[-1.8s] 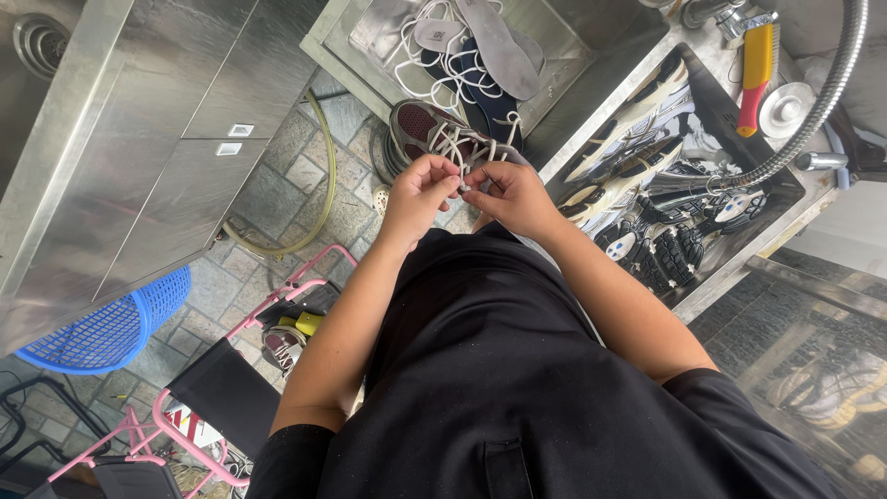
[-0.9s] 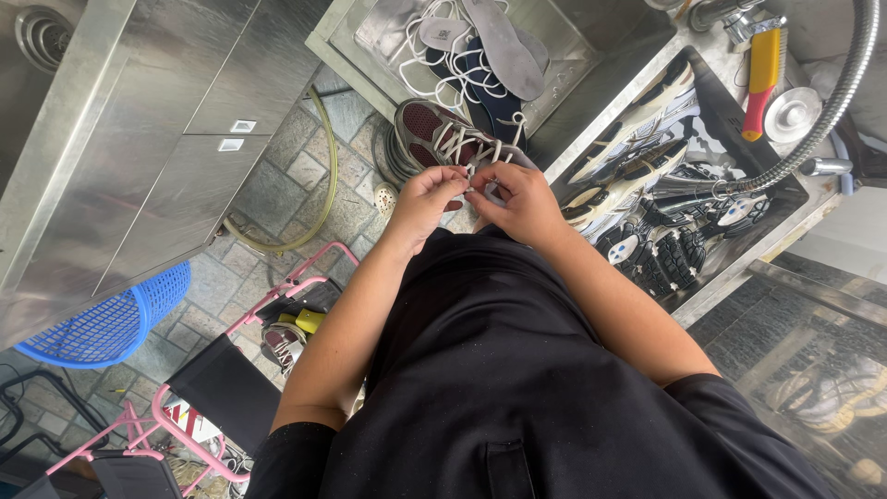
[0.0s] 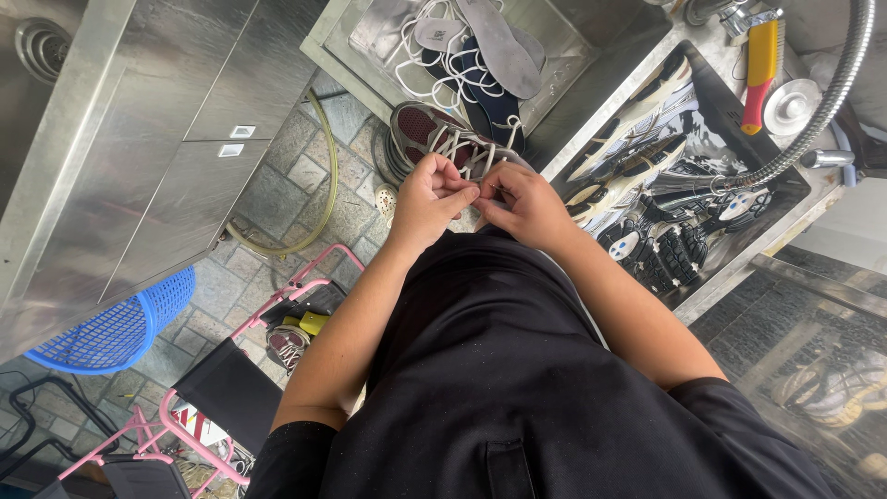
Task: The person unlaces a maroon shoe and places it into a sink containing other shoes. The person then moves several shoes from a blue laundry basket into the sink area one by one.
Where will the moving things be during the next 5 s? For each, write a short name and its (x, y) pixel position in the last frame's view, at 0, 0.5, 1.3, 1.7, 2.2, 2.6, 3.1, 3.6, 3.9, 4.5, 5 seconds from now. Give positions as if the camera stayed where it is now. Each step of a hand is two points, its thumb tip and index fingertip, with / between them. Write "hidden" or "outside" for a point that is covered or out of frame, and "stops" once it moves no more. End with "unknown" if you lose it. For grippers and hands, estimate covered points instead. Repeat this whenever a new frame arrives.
left hand: (474, 189)/(456, 181) (471, 194)/(453, 189) (451, 190)/(440, 182) (454, 197)/(452, 187) (454, 184)/(457, 183) (443, 177)/(448, 182) (450, 188)/(445, 181) (457, 194)/(451, 183) (450, 183)/(446, 175) (450, 188)/(450, 170) (414, 149)/(410, 135)
right hand: (480, 208)/(489, 197) (487, 205)/(487, 195) (464, 205)/(462, 188) (464, 206)/(472, 194) (472, 210)/(472, 201) (483, 219)/(476, 219) (462, 205)/(468, 193) (472, 224)/(472, 213) (485, 238)/(487, 229) (496, 255)/(492, 246) (497, 189)/(508, 177)

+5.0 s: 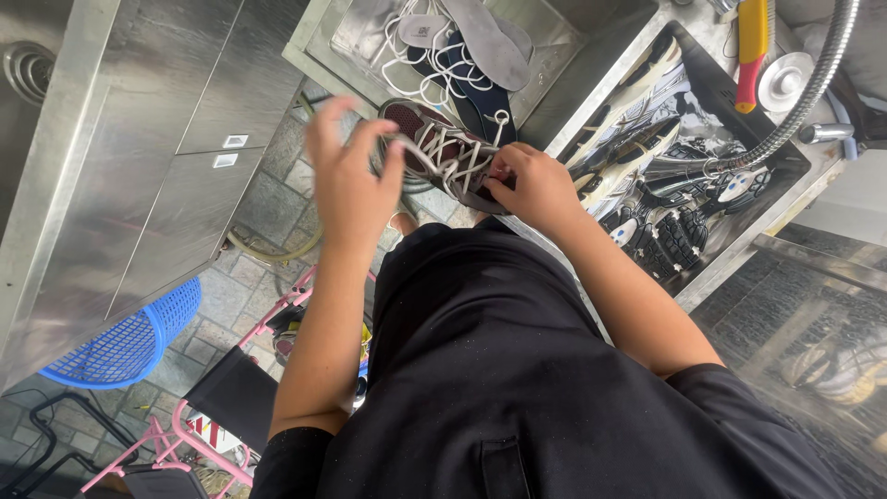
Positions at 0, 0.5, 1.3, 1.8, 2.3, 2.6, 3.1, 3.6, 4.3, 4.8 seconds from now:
white shoelace: (450, 152) (462, 153) (457, 139) (454, 141) (450, 160) (455, 161) (444, 150) (460, 150) (471, 146) (467, 138)
left hand: (400, 151)/(394, 137) (472, 197)/(463, 192) (480, 167)/(476, 163) (493, 173)/(485, 177) (492, 236)/(463, 211) (500, 229)/(480, 231) (385, 128)/(389, 110) (469, 202)/(463, 190) (472, 177)/(470, 171) (473, 157)/(468, 161)
right hand: (489, 186)/(499, 173) (497, 157)/(510, 141) (492, 157)/(498, 140) (500, 158)/(502, 141) (494, 159)/(498, 138) (496, 156)/(496, 123) (486, 180)/(484, 171) (502, 146)/(504, 149) (497, 155)/(498, 157) (459, 188)/(477, 178)

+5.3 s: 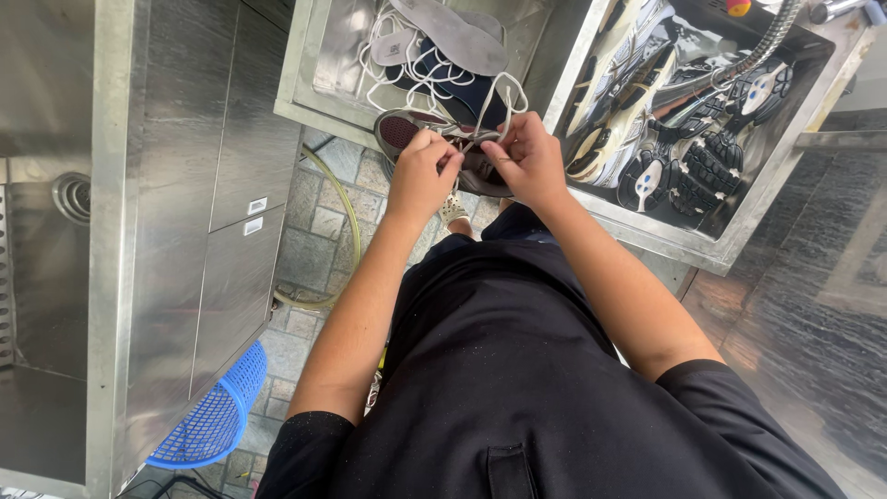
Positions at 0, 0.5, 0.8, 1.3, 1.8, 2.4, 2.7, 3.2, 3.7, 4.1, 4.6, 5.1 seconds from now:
white shoelace: (475, 125) (465, 127) (453, 144) (449, 146) (440, 151) (450, 148) (441, 155) (448, 150) (457, 138) (457, 146) (456, 143) (451, 139)
left hand: (461, 157)/(454, 158) (492, 173)/(470, 162) (466, 179)/(451, 184) (443, 174)/(442, 187) (423, 199)/(432, 197) (454, 178)/(450, 175) (415, 218)/(417, 219) (412, 113)/(414, 72) (469, 150)/(460, 151) (464, 157)/(461, 151) (472, 159)/(459, 161) (461, 148)/(463, 158)
right hand: (490, 147)/(508, 137) (492, 142)/(498, 123) (488, 140)/(496, 125) (487, 140)/(495, 125) (491, 138)/(495, 122) (488, 140)/(483, 115) (487, 140)/(480, 124) (482, 139)/(500, 121) (494, 132)/(503, 128) stops

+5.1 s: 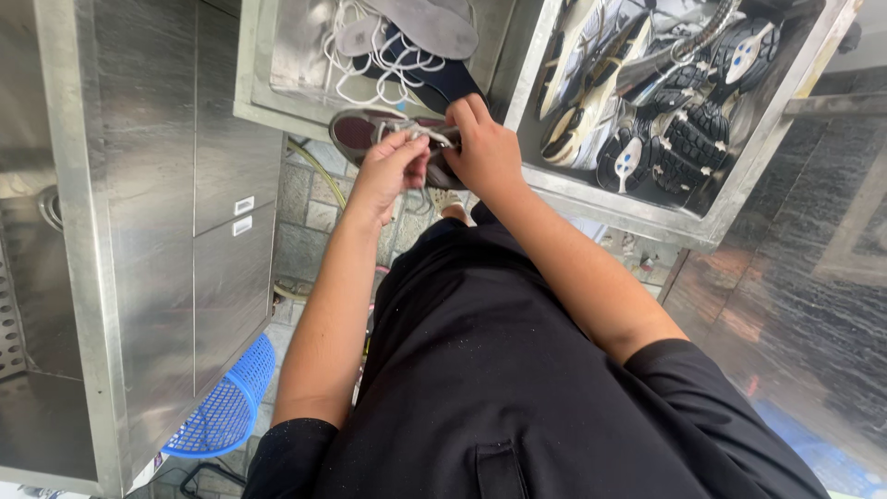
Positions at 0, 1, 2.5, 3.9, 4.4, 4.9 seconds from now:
maroon and grey sneaker: (403, 147) (402, 128) (403, 140) (402, 142) (401, 132) (401, 126)
white shoelace: (412, 133) (421, 112) (410, 131) (401, 130) (406, 117) (393, 119)
left hand: (422, 141)/(424, 152) (429, 141)/(422, 119) (416, 138)/(420, 117) (313, 33)/(324, 37) (423, 151)/(410, 150) (389, 163)/(382, 172)
right hand: (449, 146)/(454, 122) (447, 142)/(445, 115) (442, 160)/(429, 143) (449, 178)/(426, 163) (449, 167)/(434, 140) (452, 143)/(440, 109)

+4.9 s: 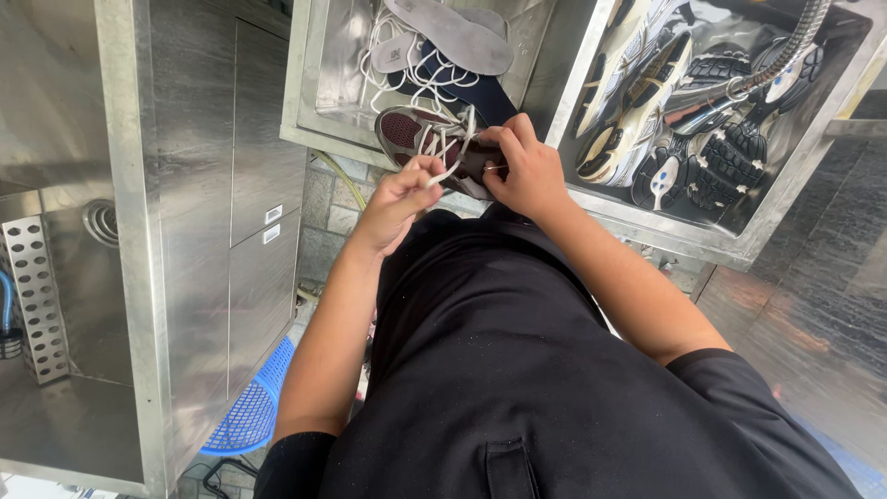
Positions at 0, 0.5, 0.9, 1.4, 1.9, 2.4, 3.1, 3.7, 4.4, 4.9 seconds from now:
white shoelace: (443, 148) (420, 178) (445, 143) (423, 147) (409, 160) (410, 148) (421, 140) (419, 151) (379, 134) (405, 128)
left hand: (439, 192)/(430, 199) (321, 208)/(350, 182) (458, 150)/(447, 135) (350, 158)/(364, 170) (323, 171)/(337, 164) (333, 152)/(318, 172) (426, 154)/(419, 150) (393, 142)/(394, 165) (234, 112)/(219, 111) (453, 159)/(434, 156)
right hand: (495, 167)/(486, 136) (487, 168)/(479, 135) (478, 151)/(482, 134) (484, 135)/(488, 123) (479, 140)/(480, 129) (471, 145)/(479, 131) (457, 161)/(479, 131) (459, 174)/(479, 136) (459, 171)/(481, 136) (461, 143)/(480, 134)

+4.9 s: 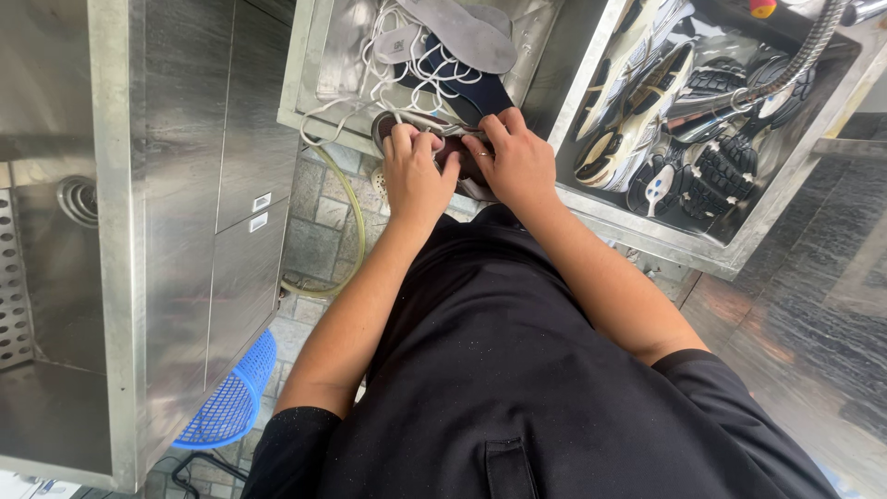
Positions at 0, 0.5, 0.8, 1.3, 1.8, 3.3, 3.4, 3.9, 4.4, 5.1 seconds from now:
white shoelace: (409, 122) (421, 145) (432, 140) (430, 145) (429, 139) (434, 163) (433, 164) (432, 163) (419, 143) (424, 146)
left hand: (456, 156)/(437, 152) (449, 166)/(429, 163) (442, 155)/(432, 154) (446, 211)/(439, 208) (450, 149)/(436, 150) (452, 209)/(436, 214) (444, 211)/(430, 219) (444, 206)/(436, 209) (422, 174)/(409, 173) (408, 130)/(403, 136)
right hand: (466, 140)/(485, 132) (468, 141)/(488, 137) (468, 145)/(490, 138) (468, 141)/(490, 136) (467, 144)/(488, 136) (469, 137)/(490, 137) (468, 139)/(491, 139) (445, 134)/(443, 122) (444, 136)/(445, 124) (450, 153)/(450, 136)

